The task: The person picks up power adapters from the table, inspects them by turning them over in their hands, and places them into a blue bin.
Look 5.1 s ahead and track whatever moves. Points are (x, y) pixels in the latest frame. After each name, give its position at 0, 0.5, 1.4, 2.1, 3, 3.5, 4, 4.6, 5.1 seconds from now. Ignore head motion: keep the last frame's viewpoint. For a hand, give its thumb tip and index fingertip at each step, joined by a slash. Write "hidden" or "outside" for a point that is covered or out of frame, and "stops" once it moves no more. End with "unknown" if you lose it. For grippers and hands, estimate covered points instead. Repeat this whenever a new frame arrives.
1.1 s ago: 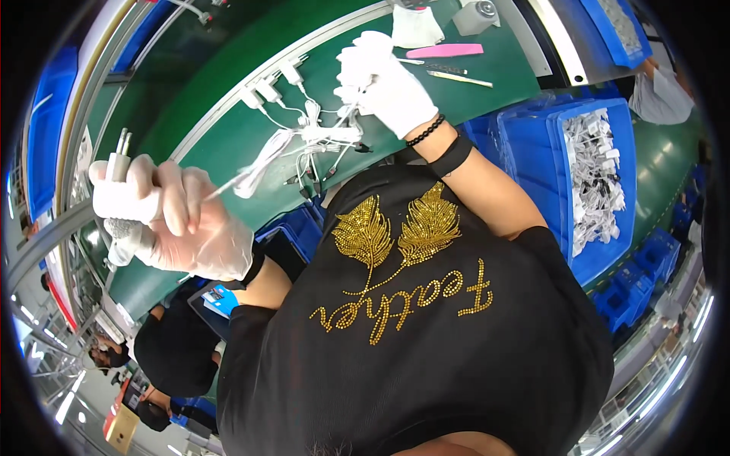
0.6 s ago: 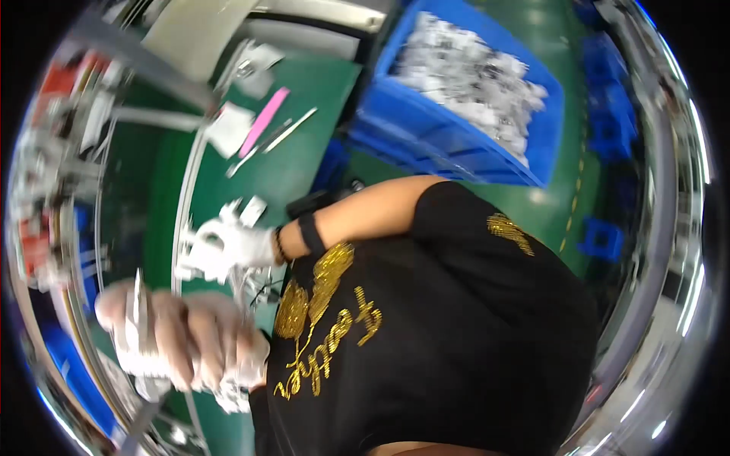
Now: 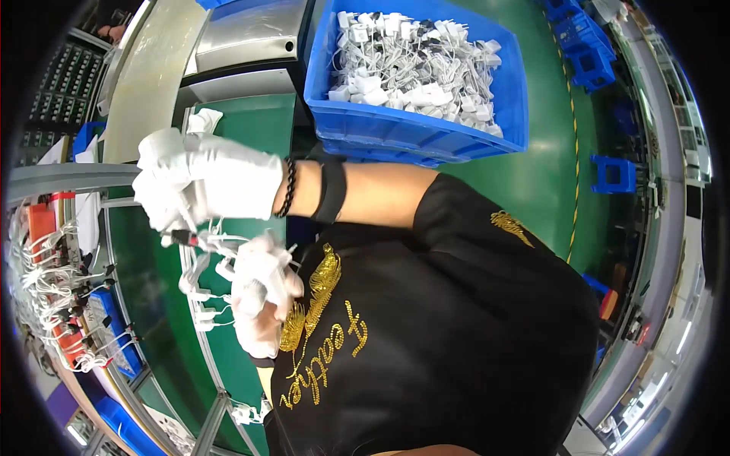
white power adapter with cable: (253, 291) (186, 225) (239, 283) (216, 325) (214, 338) (227, 329) (227, 336) (227, 352) (228, 341)
white power adapter with cable: (163, 160) (235, 141) outside hidden hidden hidden hidden hidden hidden
white power adapter with cable: hidden hidden hidden hidden (206, 295) (220, 304) (225, 310) (223, 310) (217, 325)
left hand: (252, 304)/(262, 256) (164, 256)/(171, 190) (231, 292)/(232, 265) (232, 326)/(198, 316) (219, 336)/(204, 326) (207, 346)/(214, 320) (213, 343)/(216, 324) (215, 369)/(214, 342) (212, 364)/(205, 332)
right hand: (165, 165)/(155, 169) (232, 159)/(219, 113) outside (223, 246)/(210, 225) (211, 308)/(189, 286) (227, 316)/(207, 300) (230, 321)/(209, 303) (202, 306)/(208, 311) (250, 343)/(195, 324)

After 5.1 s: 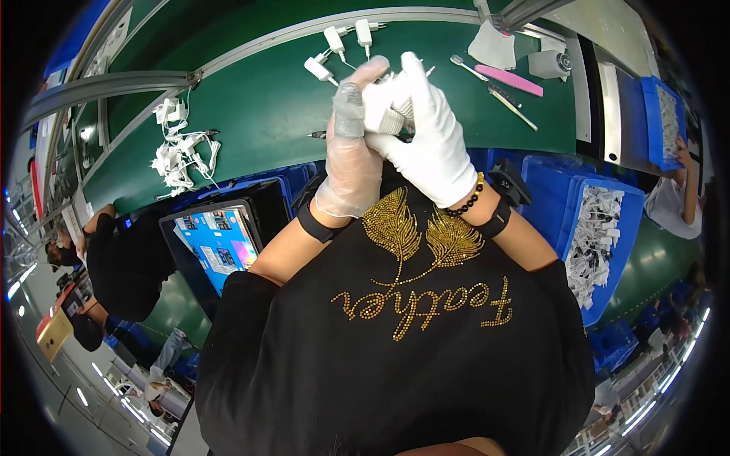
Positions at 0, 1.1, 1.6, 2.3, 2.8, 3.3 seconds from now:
white power adapter with cable: (381, 109) (552, 134) (597, 173) (651, 258) hidden hidden
white power adapter with cable: (404, 91) (556, 93) (606, 146) (656, 247) hidden hidden
white power adapter with cable: (317, 68) (317, 68) (317, 68) (317, 68) (341, 35) (365, 6)
left hand: (340, 85)/(378, 65) (397, 113)/(412, 92) (450, 128)/(468, 117) (486, 175)/(495, 153) (351, 61)/(337, 49) (376, 12)/(365, 6)
right hand: (370, 138)/(405, 54) (547, 120)/(526, 97) (599, 157)/(594, 137) (646, 255)/(667, 244) (579, 214)/(589, 203) (415, 98)/(409, 73)

